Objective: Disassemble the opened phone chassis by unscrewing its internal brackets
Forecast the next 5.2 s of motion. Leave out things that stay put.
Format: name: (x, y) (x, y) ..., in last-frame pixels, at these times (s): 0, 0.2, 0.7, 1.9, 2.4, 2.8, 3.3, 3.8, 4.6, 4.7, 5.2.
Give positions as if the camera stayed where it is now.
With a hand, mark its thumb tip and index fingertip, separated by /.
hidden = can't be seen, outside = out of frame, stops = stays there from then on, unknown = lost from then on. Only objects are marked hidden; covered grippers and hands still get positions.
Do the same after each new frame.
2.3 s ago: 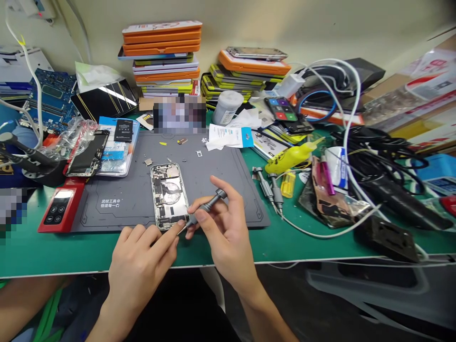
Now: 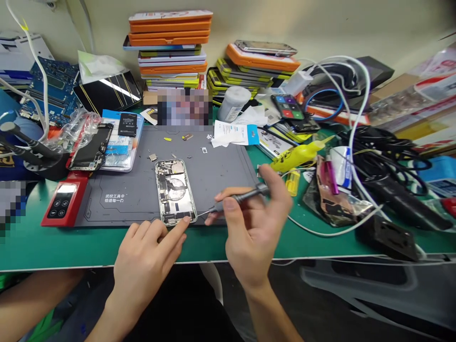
gray precision screwdriver: (235, 199) (227, 198) (213, 195) (206, 201) (199, 203) (183, 195) (143, 199) (210, 201) stops
left hand: (178, 233)/(186, 216) (175, 232)/(187, 217) (173, 232)/(187, 218) (171, 232)/(187, 217) (176, 234)/(186, 219) (174, 235)/(184, 221) (172, 235)/(175, 236) (179, 232)/(186, 219) stops
right hand: (225, 198)/(252, 171) (209, 203)/(244, 185) (198, 203)/(216, 180) (213, 207)/(215, 191) (199, 210)/(207, 189) (183, 203)/(188, 177) (150, 202)/(143, 201) (212, 197)/(218, 171) (205, 203)/(219, 174) (203, 204)/(216, 175) (202, 204)/(214, 176)

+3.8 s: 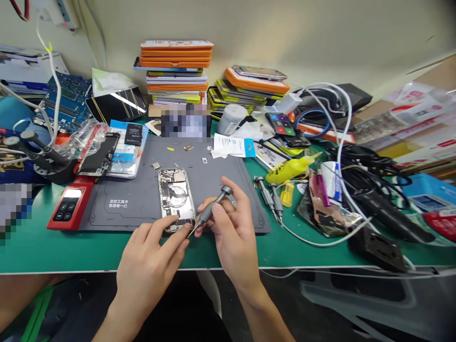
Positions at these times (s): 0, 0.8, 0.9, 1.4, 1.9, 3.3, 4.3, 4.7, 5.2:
gray precision screwdriver: (212, 208) (211, 210) (210, 210) (210, 210) (208, 210) (210, 208) (218, 208) (201, 206) (191, 203)
right hand: (213, 204)/(219, 180) (207, 210)/(220, 183) (205, 211)/(217, 184) (204, 211)/(215, 184) (202, 211)/(214, 184) (206, 208)/(217, 183) (214, 206)/(231, 181) (188, 213)/(207, 191) (182, 213)/(197, 187)

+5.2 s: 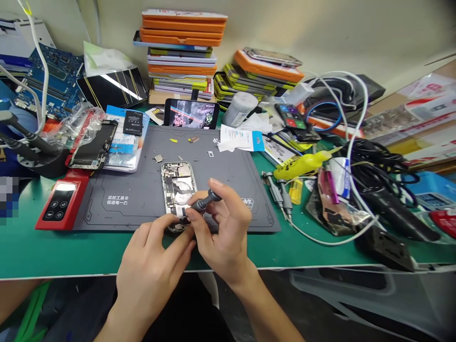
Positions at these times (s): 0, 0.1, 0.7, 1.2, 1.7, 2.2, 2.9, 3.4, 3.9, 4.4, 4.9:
gray precision screwdriver: (203, 202) (201, 205) (196, 214) (204, 212) (200, 209) (209, 200) (170, 193) (223, 209) (220, 213) stops
right hand: (189, 213)/(214, 186) (188, 215)/(211, 187) (205, 216)/(203, 198) (208, 216)/(206, 199) (197, 217)/(208, 193) (201, 208)/(219, 175) (173, 199)/(170, 187) (221, 212)/(232, 179) (215, 212)/(228, 182) stops

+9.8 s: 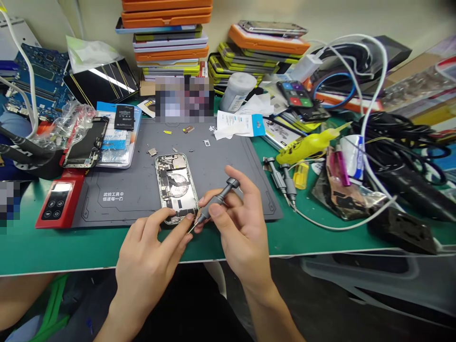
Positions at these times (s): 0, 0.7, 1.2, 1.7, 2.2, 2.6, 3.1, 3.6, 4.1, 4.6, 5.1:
gray precision screwdriver: (215, 201) (222, 201) (217, 202) (212, 209) (219, 208) (219, 213) (213, 210) (217, 188) (140, 190) (207, 187) (218, 202)
left hand: (179, 231)/(188, 215) (172, 230)/(189, 215) (172, 230)/(188, 215) (173, 230)/(188, 215) (172, 230)/(188, 215) (174, 228)/(183, 207) (175, 230)/(187, 214) (177, 230)/(186, 213) (173, 233)/(174, 243) (178, 231)/(185, 215) (182, 232)/(186, 213)
right hand: (214, 205)/(226, 169) (210, 211)/(236, 186) (208, 210)/(229, 186) (210, 214)/(234, 200) (224, 212)/(237, 196) (228, 214)/(241, 201) (210, 214)/(226, 195) (206, 197)/(225, 171) (148, 201)/(133, 206) (218, 184)/(220, 161) (220, 196)/(228, 165)

